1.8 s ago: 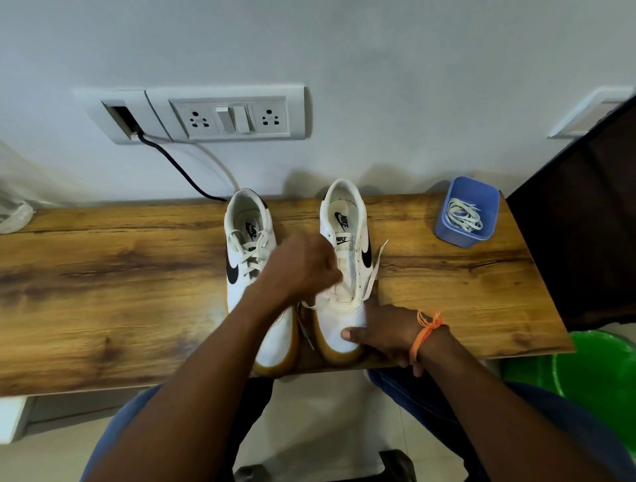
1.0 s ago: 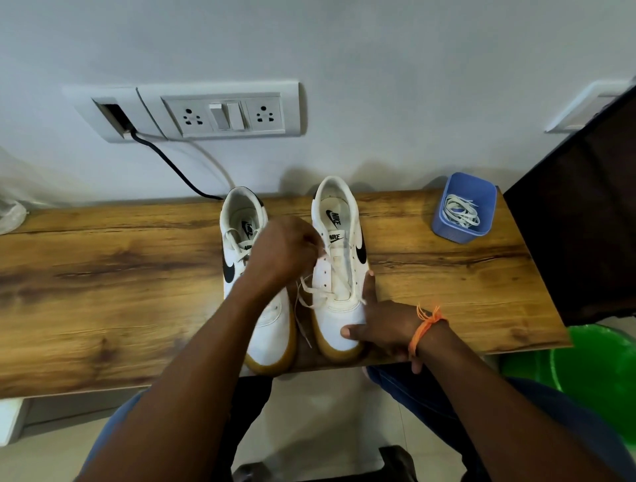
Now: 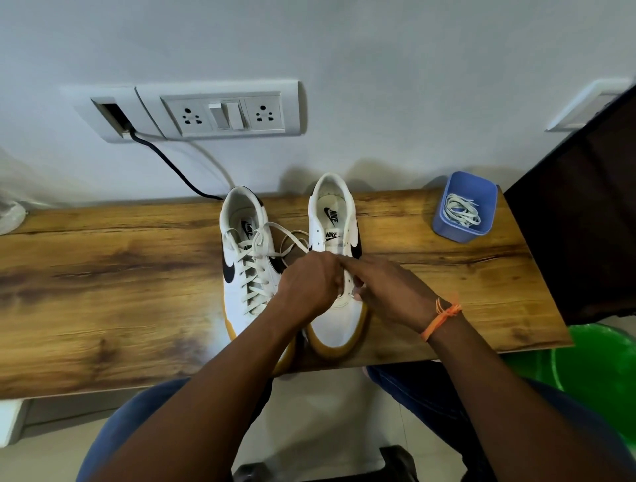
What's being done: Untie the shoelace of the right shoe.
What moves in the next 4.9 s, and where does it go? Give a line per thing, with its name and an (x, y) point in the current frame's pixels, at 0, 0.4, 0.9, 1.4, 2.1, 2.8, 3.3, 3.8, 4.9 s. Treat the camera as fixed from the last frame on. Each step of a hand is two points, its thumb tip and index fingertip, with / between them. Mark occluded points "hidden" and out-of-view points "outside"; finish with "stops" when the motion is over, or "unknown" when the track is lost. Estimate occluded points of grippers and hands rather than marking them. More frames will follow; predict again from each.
white Nike sneaker: (335, 266) (338, 266) (338, 267) (340, 273) (339, 273) (339, 273) (339, 273) (339, 273) (354, 270)
white shoelace: (303, 253) (306, 255) (305, 253) (306, 264) (334, 264) (347, 246) (354, 257) (365, 255) (390, 265)
left hand: (333, 278)/(336, 282) (326, 279)/(329, 275) (330, 280)/(327, 271) (293, 264)/(293, 266) (350, 254)/(341, 239) (341, 243)/(339, 256) (355, 234)/(352, 250) (362, 251)/(368, 251) (339, 275)/(352, 255)
right hand: (354, 292)/(328, 258) (350, 294)/(345, 277) (349, 299)/(337, 278) (353, 305)/(345, 288) (354, 259)/(345, 258) (395, 233)/(387, 233) (344, 260)/(349, 265) (374, 257)/(358, 247) (399, 252)/(395, 242)

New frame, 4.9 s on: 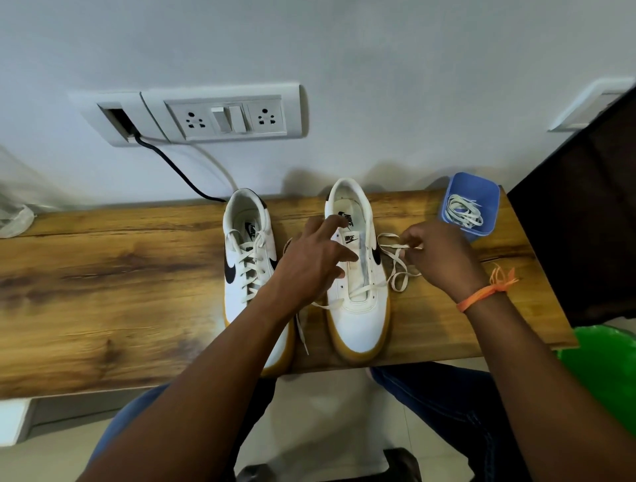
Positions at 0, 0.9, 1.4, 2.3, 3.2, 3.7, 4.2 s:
white shoelace: (392, 266) (383, 273) (375, 279) (391, 281) (396, 270) (417, 279) (423, 281)
left hand: (341, 276)/(354, 256) (325, 285)/(344, 258) (354, 366)/(355, 334) (358, 366)/(355, 320) (359, 358)/(356, 320) (358, 360)/(356, 319) (356, 358)/(355, 324)
right hand: (400, 252)/(396, 243) (371, 289)/(365, 273) (390, 279)/(385, 283) (368, 291)/(368, 272) (398, 271)/(396, 271) (375, 283)/(373, 286) (362, 296)/(360, 297)

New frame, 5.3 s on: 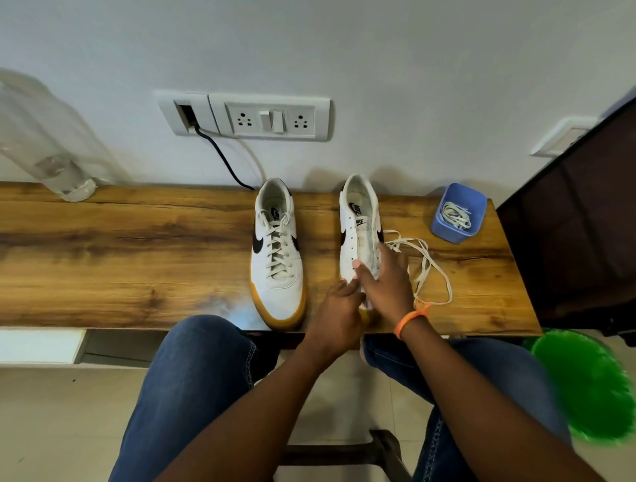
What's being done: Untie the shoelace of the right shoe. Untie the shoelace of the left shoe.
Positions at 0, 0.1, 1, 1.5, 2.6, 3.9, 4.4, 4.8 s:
white Nike sneaker: (362, 248) (362, 246) (369, 230) stops
white Nike sneaker: (277, 254) (277, 254) (319, 275) stops
white shoelace: (278, 247) (278, 247) (278, 247) (326, 269) (328, 261) (326, 268) (327, 268) (320, 265)
left hand: (358, 309)/(366, 301) (346, 288)/(349, 298) (349, 296)/(301, 268) (317, 235)/(307, 254) (311, 218)/(308, 217) (334, 243)/(333, 243) (323, 232)/(321, 225) (271, 222)/(269, 220)
right hand: (356, 261)/(377, 245) (344, 271)/(367, 245) (332, 262)/(338, 238) (334, 234)/(340, 241) (368, 214)/(360, 216) (349, 235)/(330, 236) stops

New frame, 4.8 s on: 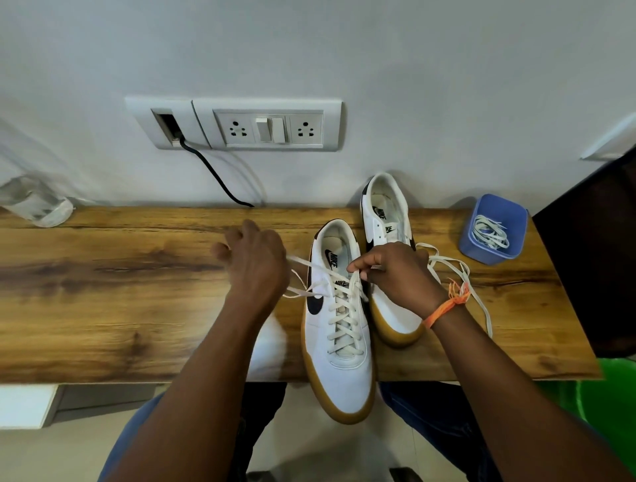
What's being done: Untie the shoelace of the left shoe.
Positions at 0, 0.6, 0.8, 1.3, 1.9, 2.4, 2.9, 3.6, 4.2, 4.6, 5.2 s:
white shoelace: (333, 300) (338, 304) (331, 302) (341, 311) (343, 310) (345, 301) (343, 311) (346, 300) (347, 299) (348, 303) (344, 311)
left hand: (273, 252)/(271, 249) (309, 251)/(310, 250) (269, 252)/(275, 255) (322, 273)/(340, 267) (315, 269)/(328, 270) (311, 262)/(327, 262) (300, 252)/(322, 248) (308, 256)/(320, 251) (320, 263)/(320, 256) (320, 262)/(320, 255) (321, 266)/(326, 260)
right hand: (367, 269)/(348, 268) (361, 272)/(348, 270) (361, 273)/(351, 274) (329, 283)/(335, 284) (332, 285)/(335, 282) (362, 264)/(361, 257) (338, 283)/(328, 279) (360, 264)/(354, 244) (377, 253)/(372, 265) (397, 237)/(390, 249) (341, 289)/(339, 287)

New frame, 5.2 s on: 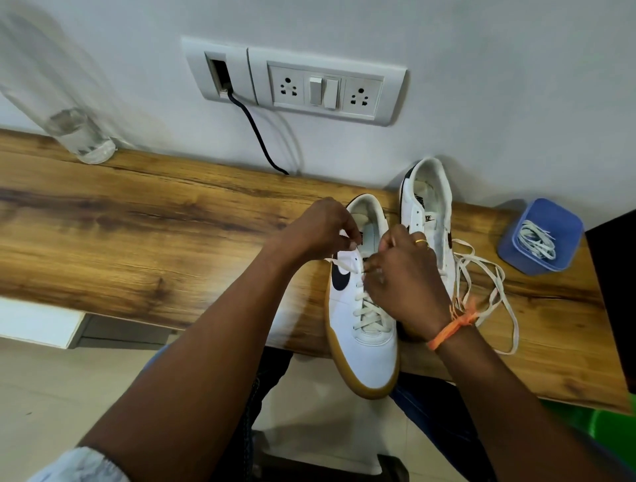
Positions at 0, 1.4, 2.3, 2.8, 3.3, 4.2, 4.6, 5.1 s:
white shoelace: (368, 293) (373, 287) (372, 285) (375, 287) (374, 289) (380, 285) (370, 293) (379, 287)
left hand: (352, 244)/(357, 239) (357, 260)/(365, 255) (355, 261)/(363, 254) (355, 261)/(363, 255) (357, 260)/(364, 256) (356, 261)/(363, 256) (356, 260)/(364, 255) (349, 263)/(359, 258)
right hand: (369, 271)/(367, 268) (410, 278)/(409, 280) (403, 272)/(405, 260) (431, 264)/(429, 266) (394, 266)/(391, 264) (417, 259)/(417, 252) (371, 272)/(372, 269) (416, 256)/(416, 264)

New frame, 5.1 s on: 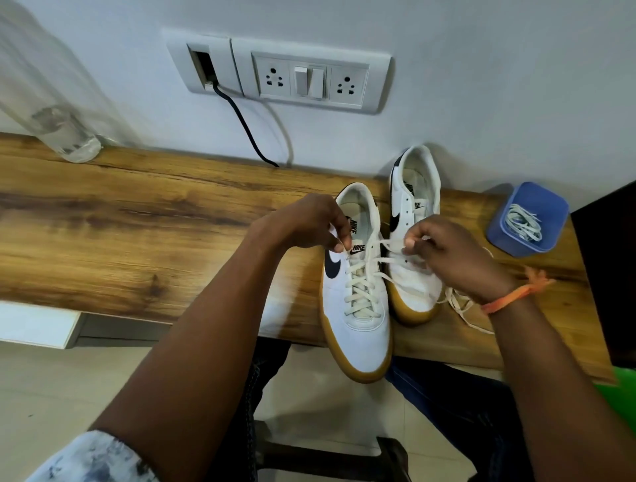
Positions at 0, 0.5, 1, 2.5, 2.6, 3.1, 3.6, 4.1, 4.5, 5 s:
white Nike sneaker: (356, 279) (336, 265) (335, 265) (326, 274) stops
white shoelace: (372, 274) (361, 271) (348, 277) (341, 275) (336, 273) (333, 275) (323, 261) (330, 275) (323, 266) (331, 280)
left hand: (341, 252)/(351, 247) (333, 228)/(332, 234) (338, 247)/(331, 242) (326, 235)/(311, 231) (301, 218)/(282, 218) (338, 245)/(336, 240) (280, 199)/(272, 198) (342, 255)/(342, 243) (300, 219)/(295, 215) (337, 247)/(342, 232)
right hand: (407, 242)/(406, 250) (391, 285)/(389, 281) (368, 255)/(341, 218) (370, 243)/(347, 227) (370, 243)/(348, 228) (345, 263)/(361, 284) (330, 268)/(349, 289) (331, 265)/(349, 286) (335, 264)/(353, 290) (362, 249)/(353, 235)

